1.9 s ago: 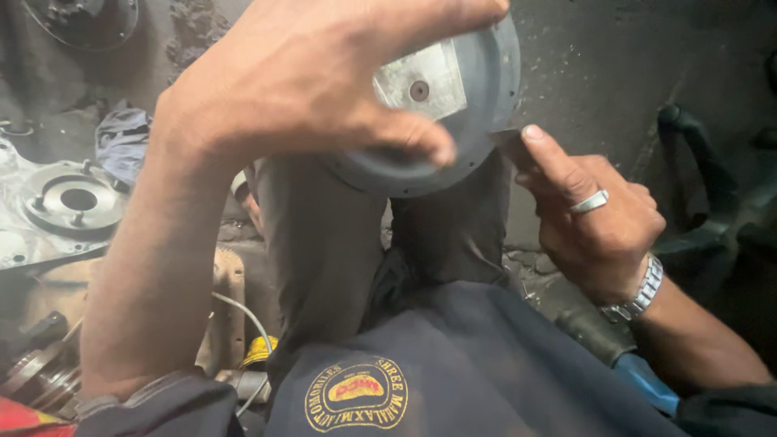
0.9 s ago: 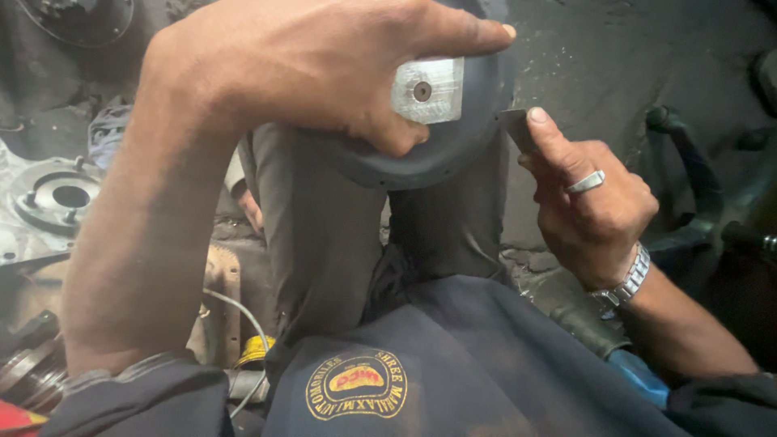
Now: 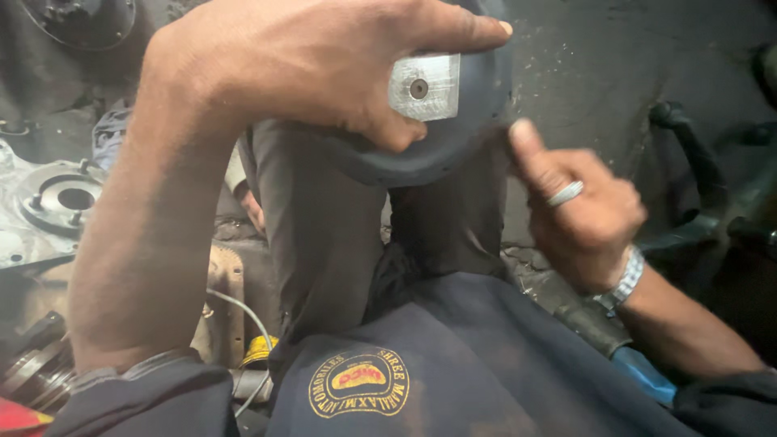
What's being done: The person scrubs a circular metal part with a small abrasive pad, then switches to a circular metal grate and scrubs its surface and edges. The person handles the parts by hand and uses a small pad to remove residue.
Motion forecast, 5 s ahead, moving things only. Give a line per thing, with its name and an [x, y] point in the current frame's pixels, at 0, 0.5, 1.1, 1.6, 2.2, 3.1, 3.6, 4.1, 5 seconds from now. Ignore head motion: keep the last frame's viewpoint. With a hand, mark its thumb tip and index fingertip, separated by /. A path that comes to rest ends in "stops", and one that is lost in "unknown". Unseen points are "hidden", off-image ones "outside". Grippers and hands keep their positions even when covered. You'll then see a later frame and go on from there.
round chrome grate: hidden [345, 148] [345, 148] [345, 148] [345, 148] [424, 184] [469, 16] [384, 114] [401, 119]
flat dark abrasive strip (scraper): [505, 143] hidden hidden hidden hidden [602, 242] [589, 215] [504, 178] [506, 115]
right hand: [547, 148]/[524, 125] [727, 165]/[728, 145] [494, 121]/[490, 120] [458, 131]/[454, 136] [634, 123]/[627, 136] [655, 157]/[624, 141] [610, 147]/[616, 103] [519, 195]/[522, 149] [506, 147]/[523, 96]

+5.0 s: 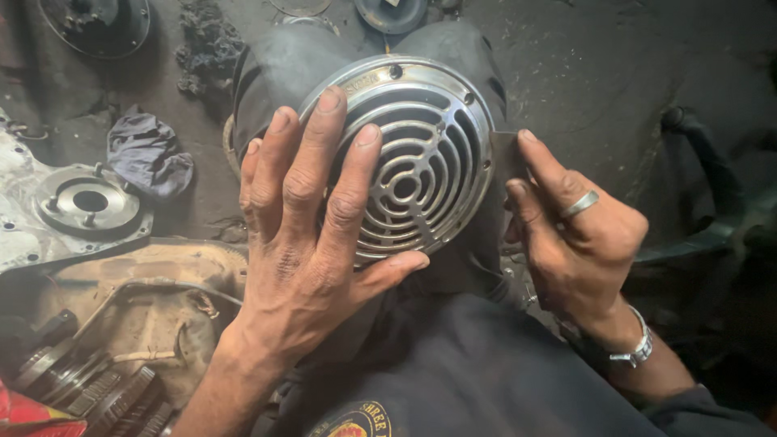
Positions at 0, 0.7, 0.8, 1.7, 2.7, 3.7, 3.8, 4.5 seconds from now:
round chrome grate: [398, 164] [401, 162] [403, 166] [357, 201] [362, 216] [366, 218] [364, 215] [398, 190]
flat dark abrasive strip (scraper): [507, 155] [504, 157] [503, 163] [475, 193] [448, 158] [440, 182] [447, 158] [614, 124]
left hand: [418, 263]/[372, 142] [425, 262]/[357, 130] [424, 239]/[310, 96] [337, 200]/[290, 142] [358, 203]/[326, 140] [356, 199]/[329, 137] [353, 201]/[327, 139] [453, 271]/[465, 262]
right hand: [507, 185]/[525, 140] [506, 186]/[520, 141] [506, 186]/[522, 141] [496, 213]/[506, 163] [474, 173]/[461, 134] [475, 180]/[455, 150] [474, 185]/[458, 153] [619, 125]/[638, 87]

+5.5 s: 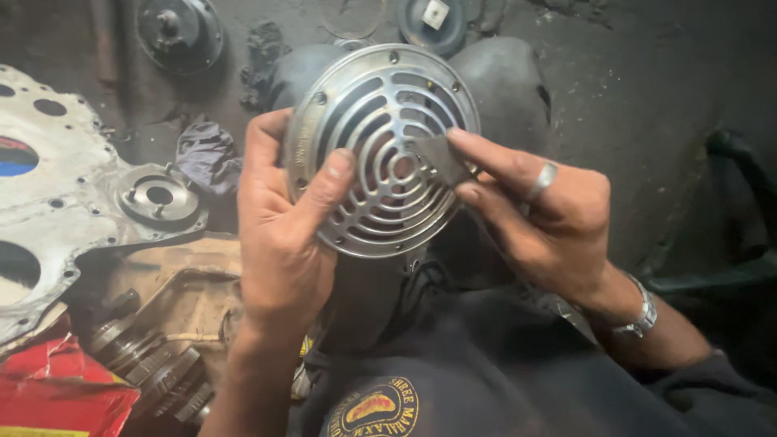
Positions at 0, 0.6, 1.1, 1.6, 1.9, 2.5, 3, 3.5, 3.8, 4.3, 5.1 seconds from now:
flat dark abrasive strip (scraper): [442, 160] [423, 150] [457, 118] [435, 110] [469, 100] [507, 61] [540, 84] [569, 109] [534, 106] [528, 161] [514, 250]
left hand: [337, 156]/[314, 115] [353, 168]/[332, 120] [354, 166]/[336, 121] [359, 168]/[345, 126] [358, 166]/[343, 124] [358, 169]/[346, 129] [362, 171]/[347, 129] [354, 172]/[339, 133] [350, 174]/[332, 131] [340, 173]/[323, 134] [329, 164]/[307, 134]
right hand: [474, 184]/[478, 128] [450, 163]/[428, 124] [517, 118]/[465, 109] [494, 103]/[444, 95] [526, 94]/[485, 85] [529, 83]/[514, 47] [566, 104]/[553, 71] [590, 112]/[585, 75] [570, 102]/[562, 93] [561, 153]/[543, 149] [540, 240]/[526, 235]

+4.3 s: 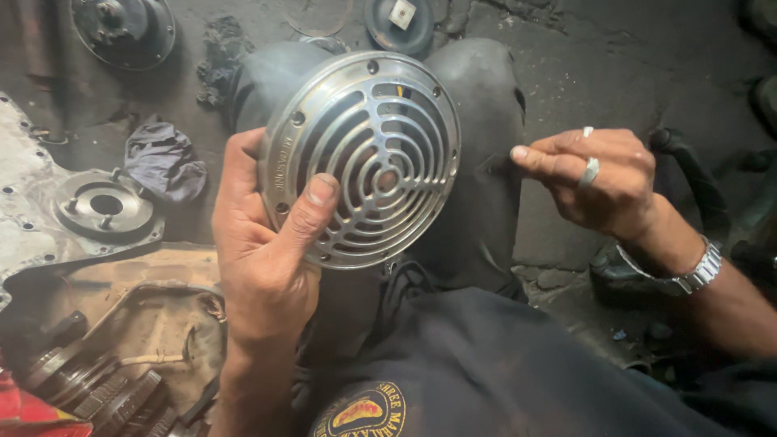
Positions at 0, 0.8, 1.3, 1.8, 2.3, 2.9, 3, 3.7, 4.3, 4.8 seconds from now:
round chrome grate: [362, 160] [352, 155] [344, 154] [339, 157] [291, 147] [306, 147] [304, 148] [294, 143] [298, 132] [232, 155]
flat dark abrasive strip (scraper): [503, 163] [491, 250] [488, 266] [505, 225] [485, 184] [476, 263] [474, 269] [645, 239] [547, 217] [550, 176]
left hand: [322, 182]/[301, 140] [309, 173]/[283, 140] [301, 171]/[275, 140] [292, 173]/[270, 145] [232, 171]/[200, 138] [254, 159]/[231, 143] [254, 156]/[231, 140] [219, 178]/[222, 156] [254, 180]/[199, 129] [173, 210]/[145, 158]
right hand: [532, 154]/[517, 151] [514, 238]/[502, 235] [510, 263]/[501, 258] [533, 223]/[526, 215] [530, 173]/[497, 175] [513, 265]/[489, 253] [512, 271]/[488, 258] [651, 204]/[653, 200] [543, 193]/[537, 189] [532, 170]/[534, 139]

